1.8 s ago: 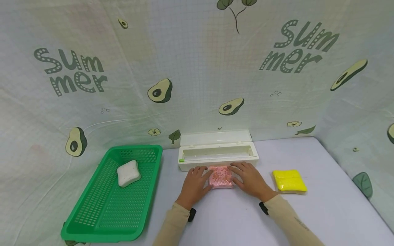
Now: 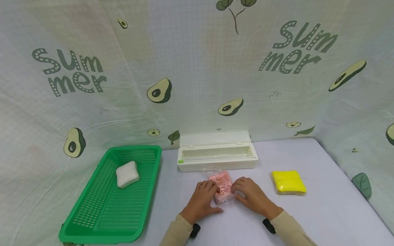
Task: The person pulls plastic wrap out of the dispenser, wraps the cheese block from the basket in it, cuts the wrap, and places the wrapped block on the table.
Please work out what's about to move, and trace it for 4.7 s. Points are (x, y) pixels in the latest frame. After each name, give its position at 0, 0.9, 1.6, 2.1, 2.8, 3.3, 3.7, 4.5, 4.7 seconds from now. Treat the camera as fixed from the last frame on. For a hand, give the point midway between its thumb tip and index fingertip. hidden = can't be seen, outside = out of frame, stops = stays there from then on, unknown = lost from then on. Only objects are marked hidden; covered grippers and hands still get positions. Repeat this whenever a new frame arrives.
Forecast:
pink block in plastic wrap: (222, 187) (222, 188) (221, 186) (221, 185) (223, 199) (223, 198) (223, 197) (222, 200) (223, 201)
left hand: (223, 204) (219, 195) (219, 193) (221, 200) (220, 214) (217, 200) (211, 187) (217, 188) (219, 192)
right hand: (235, 197) (233, 190) (229, 193) (230, 198) (230, 213) (231, 201) (227, 184) (228, 186) (229, 191)

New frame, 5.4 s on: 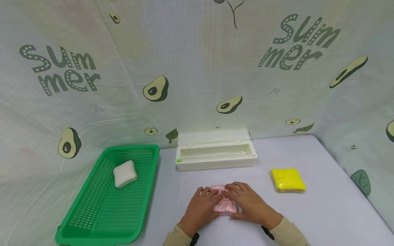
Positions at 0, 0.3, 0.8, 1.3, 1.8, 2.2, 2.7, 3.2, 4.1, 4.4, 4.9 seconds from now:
pink block in plastic wrap: (223, 201) (223, 201) (222, 200) (225, 210) (219, 204) (218, 203) (239, 205) (278, 211) (294, 206) (301, 204) (301, 204)
left hand: (223, 208) (221, 211) (222, 209) (218, 205) (208, 200) (211, 210) (234, 215) (277, 228) (290, 221) (254, 200) (203, 164)
right hand: (228, 208) (227, 209) (227, 207) (229, 197) (228, 194) (234, 209) (255, 213) (297, 217) unknown

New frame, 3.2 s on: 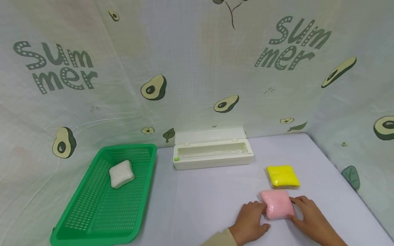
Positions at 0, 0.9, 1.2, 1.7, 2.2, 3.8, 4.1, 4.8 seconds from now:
pink block in plastic wrap: (277, 204) (293, 198) (301, 196) stops
left hand: (273, 224) (286, 216) (251, 197) (201, 162) (194, 153) (192, 155) stops

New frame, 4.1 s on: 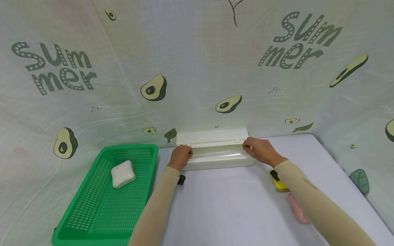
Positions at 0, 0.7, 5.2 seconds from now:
clear plastic wrap sheet: (217, 154) (219, 154) (215, 164)
right hand: (247, 151) (250, 153) (254, 172)

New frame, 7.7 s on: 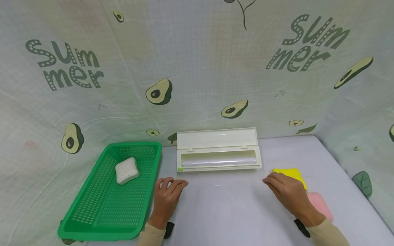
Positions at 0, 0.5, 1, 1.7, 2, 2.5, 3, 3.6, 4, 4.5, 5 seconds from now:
right hand: (269, 186) (271, 188) (274, 190) (278, 190) (280, 190) (283, 190) (286, 189) (290, 187) (293, 189) (294, 189) (296, 191)

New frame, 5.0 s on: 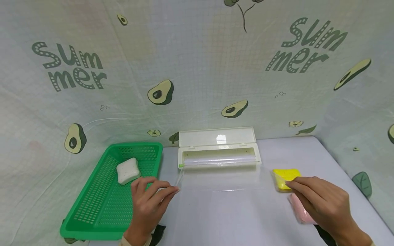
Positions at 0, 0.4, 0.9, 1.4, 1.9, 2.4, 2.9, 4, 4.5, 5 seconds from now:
clear plastic wrap sheet: (226, 178) (227, 179) (228, 180) (228, 181) (228, 182) (229, 185) (228, 194) (225, 201) (224, 205) (224, 205)
left hand: (176, 192) (174, 193) (173, 196) (171, 195) (167, 197) (164, 202) (176, 224) outside (155, 194) (130, 175)
right hand: (295, 189) (298, 192) (303, 192) (307, 194) (311, 197) (317, 201) (311, 223) outside stops

